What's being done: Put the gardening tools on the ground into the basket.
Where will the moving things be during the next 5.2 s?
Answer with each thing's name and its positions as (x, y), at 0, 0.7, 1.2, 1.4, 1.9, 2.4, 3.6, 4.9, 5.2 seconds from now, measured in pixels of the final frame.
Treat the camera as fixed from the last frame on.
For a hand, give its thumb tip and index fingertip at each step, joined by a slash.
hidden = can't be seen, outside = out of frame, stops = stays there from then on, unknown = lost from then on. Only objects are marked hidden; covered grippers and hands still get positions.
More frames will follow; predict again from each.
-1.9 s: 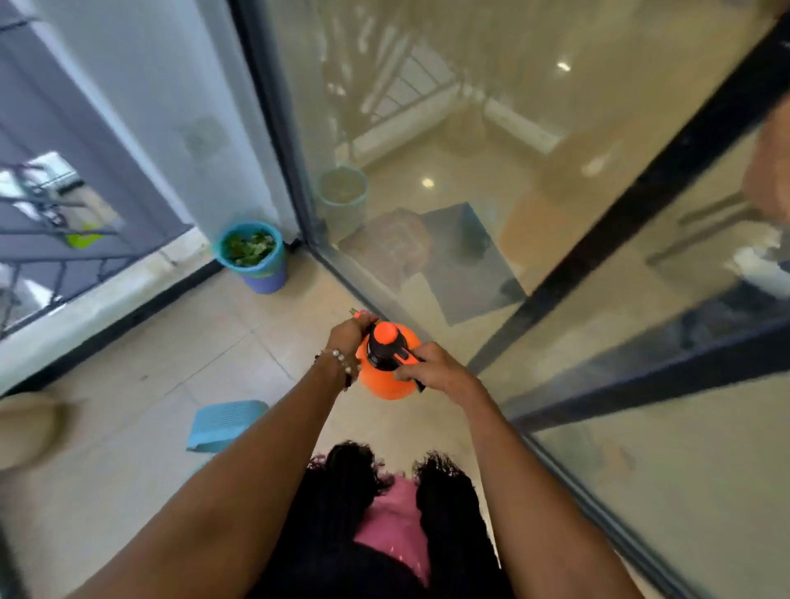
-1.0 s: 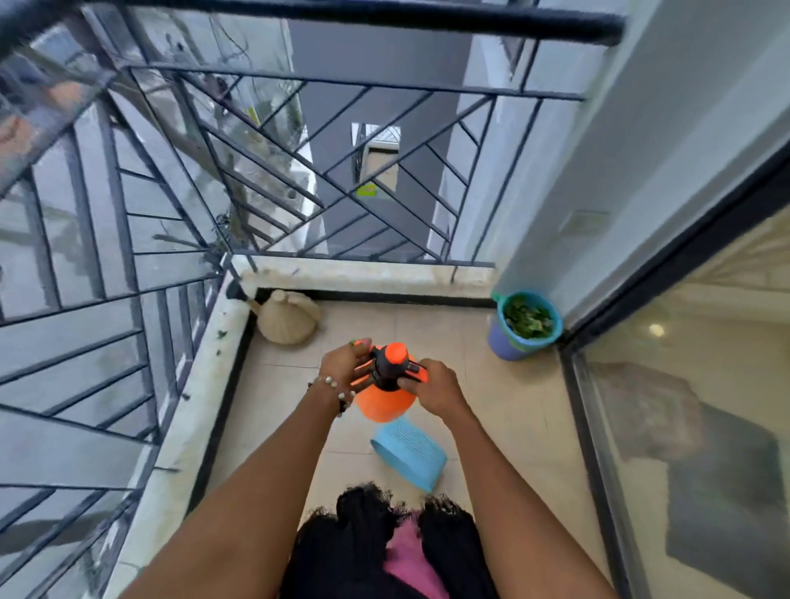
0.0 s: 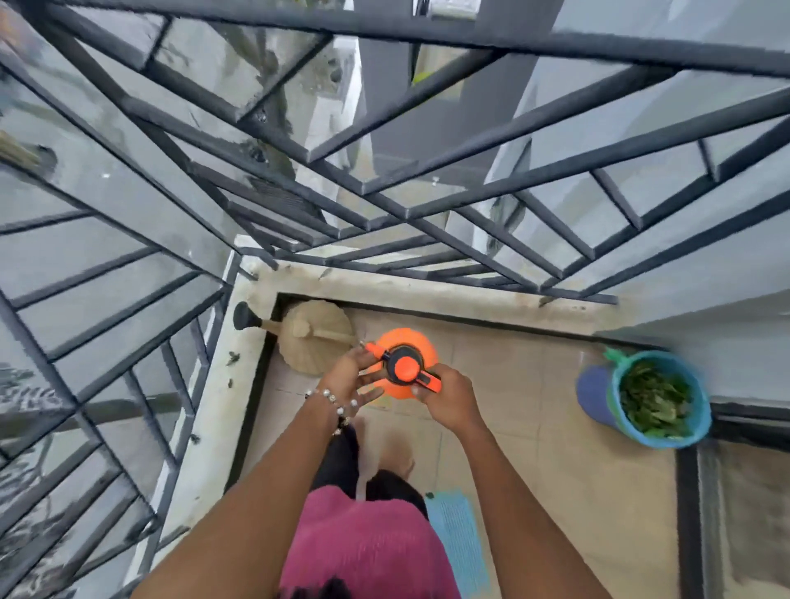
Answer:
orange pump spray bottle: (402, 363) (382, 331) (379, 323) stops
light blue plastic basket: (457, 539) (457, 539) (457, 539) (457, 539) (457, 539) (457, 539) (487, 545) (467, 344) (472, 343)
left hand: (376, 356)/(381, 350) (367, 314)/(371, 313) (368, 316)/(369, 314) (376, 325)/(377, 322) (444, 472)/(445, 473) (455, 571)/(455, 553) (464, 510)/(476, 486) (443, 350)/(439, 339) (453, 350)/(439, 333)
right hand: (414, 390)/(419, 380) (384, 336)/(391, 336) (386, 335)/(394, 329) (399, 351)/(406, 345) (471, 517)/(475, 513) outside outside (495, 358)/(508, 342) (495, 364)/(508, 350)

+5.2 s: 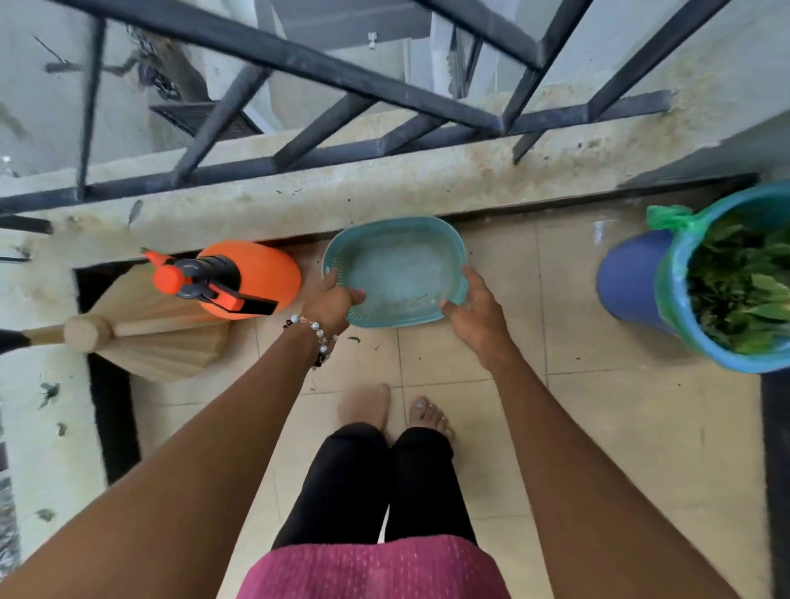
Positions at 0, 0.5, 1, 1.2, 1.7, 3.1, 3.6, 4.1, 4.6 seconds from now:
light blue plastic basket: (395, 272) (401, 251) stops
left hand: (361, 295)/(337, 269) (363, 413)/(394, 340) unknown
right hand: (441, 301)/(464, 265) (670, 543)/(633, 458) unknown

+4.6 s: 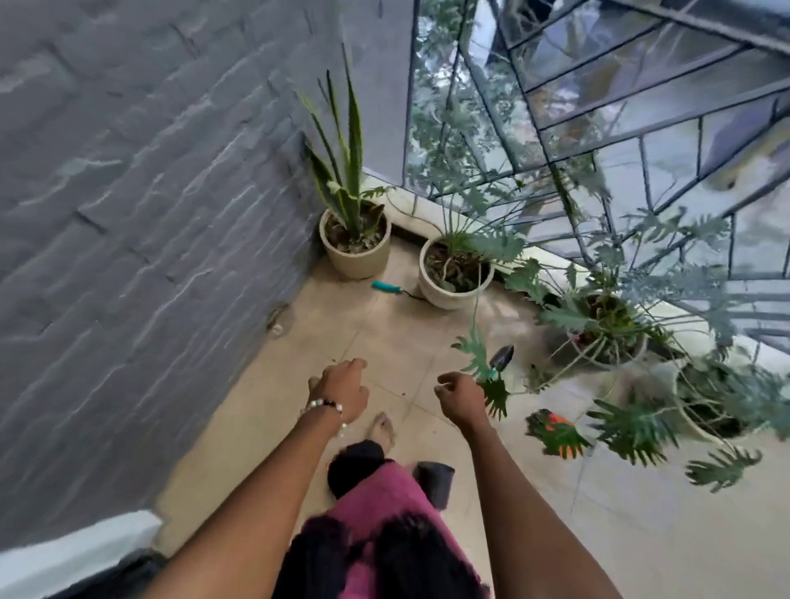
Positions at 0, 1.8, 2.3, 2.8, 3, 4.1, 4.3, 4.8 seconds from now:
teal-handled trowel: (497, 364) (501, 367) (494, 366) (523, 359) (558, 361) outside outside outside
left hand: (362, 385)/(364, 359) (491, 349)/(498, 352) (485, 352)/(484, 353) (518, 335)/(508, 337) (557, 335)/(550, 336) outside outside outside
right hand: (437, 389)/(439, 383) (493, 377)/(498, 384) (484, 379)/(491, 383) (520, 379)/(523, 387) (546, 391)/(555, 394) outside outside outside

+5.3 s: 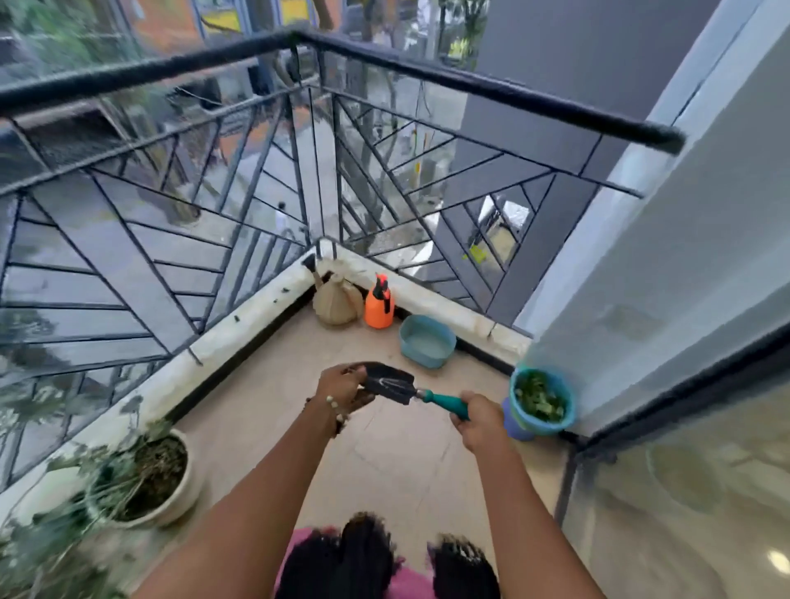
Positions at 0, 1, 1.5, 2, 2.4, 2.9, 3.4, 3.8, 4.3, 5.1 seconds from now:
teal-handled trowel: (415, 392) (463, 227) (435, 287) (426, 305) (423, 284) (423, 284) hidden hidden hidden hidden
left hand: (363, 372)/(369, 370) (423, 267)/(424, 269) (405, 315)/(403, 313) (404, 328)/(401, 320) (407, 316)/(404, 313) (394, 272)/(393, 275) (313, 291)/(307, 290) (245, 471)/(233, 470) outside outside
right hand: (457, 397)/(464, 398) (466, 279)/(466, 278) (437, 325)/(439, 321) (427, 336)/(428, 336) (431, 322)/(430, 326) (423, 264)/(418, 266) (349, 258)/(343, 261) (260, 381)/(253, 385) outside outside

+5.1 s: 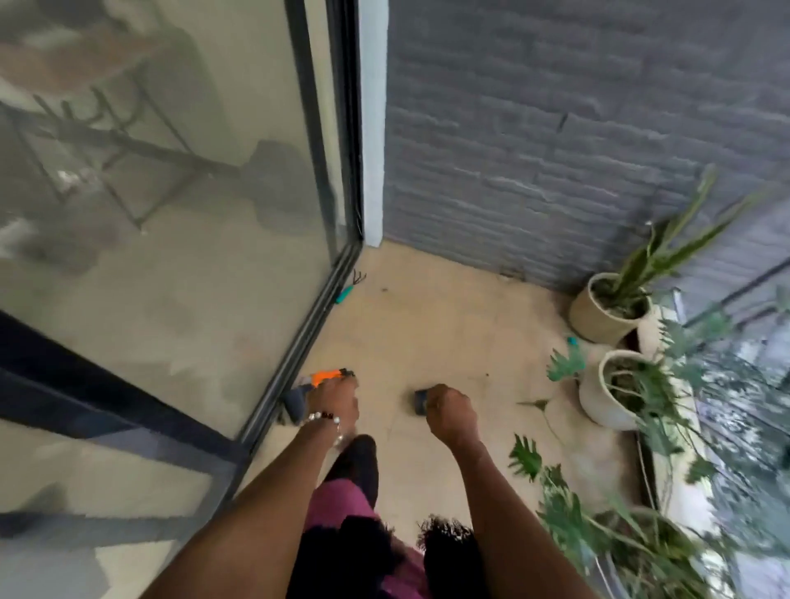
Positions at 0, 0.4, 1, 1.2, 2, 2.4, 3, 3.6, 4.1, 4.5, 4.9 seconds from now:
teal-handled three-prong hand rake: (349, 288) (349, 288) (349, 288) (349, 288) (351, 288) (363, 274) (433, 193) (528, 239) (567, 524) outside outside
left hand: (352, 394)/(356, 382) (338, 265)/(339, 263) (354, 210)/(352, 211) (358, 207)/(357, 209) (339, 290)/(338, 285) (343, 273)/(342, 274) (412, 174)/(416, 185) (536, 206)/(531, 211) (628, 476)/(598, 483) outside outside
right hand: (434, 405)/(429, 404) (411, 273)/(412, 272) (404, 207)/(403, 211) (401, 200)/(399, 204) (347, 288)/(349, 295) (361, 275)/(363, 281) (433, 198)/(434, 202) (540, 247)/(535, 256) (570, 593)/(559, 583) outside outside

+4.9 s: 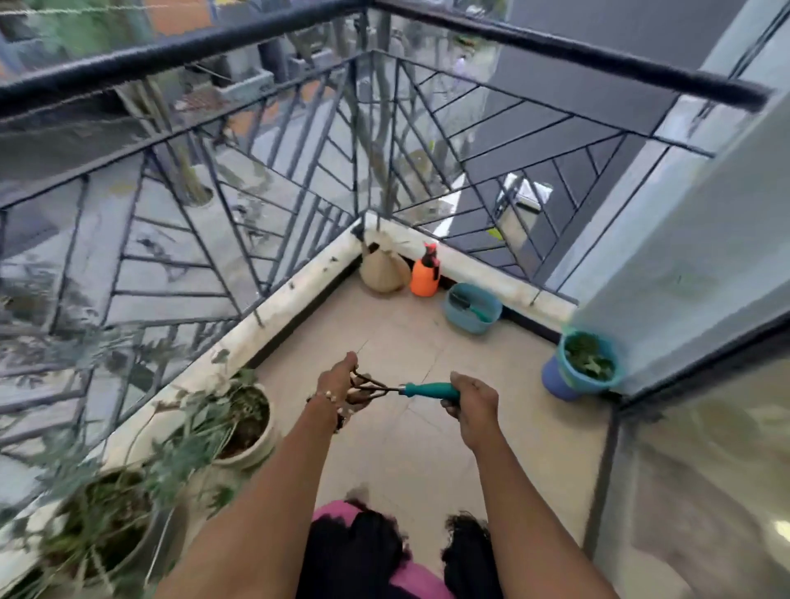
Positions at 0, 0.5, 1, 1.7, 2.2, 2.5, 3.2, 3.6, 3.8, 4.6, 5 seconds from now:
teal-handled three-prong hand rake: (405, 389) (458, 289) (509, 238) (474, 286) (462, 312) (463, 307) (463, 307) hidden hidden hidden hidden
left hand: (356, 353)/(361, 368) (423, 259)/(430, 271) (477, 235)/(476, 240) (459, 279)/(461, 274) (448, 296)/(451, 290) (455, 281)/(454, 278) (428, 266)/(426, 261) (388, 413)/(382, 412) (405, 556)/(399, 555) outside outside
right hand: (451, 375)/(452, 381) (494, 295)/(491, 298) (537, 245)/(534, 237) (484, 300)/(480, 298) (472, 318)/(470, 314) (477, 294)/(477, 293) (440, 242)/(435, 243) (389, 355)/(383, 358) (382, 456)/(376, 458) outside outside

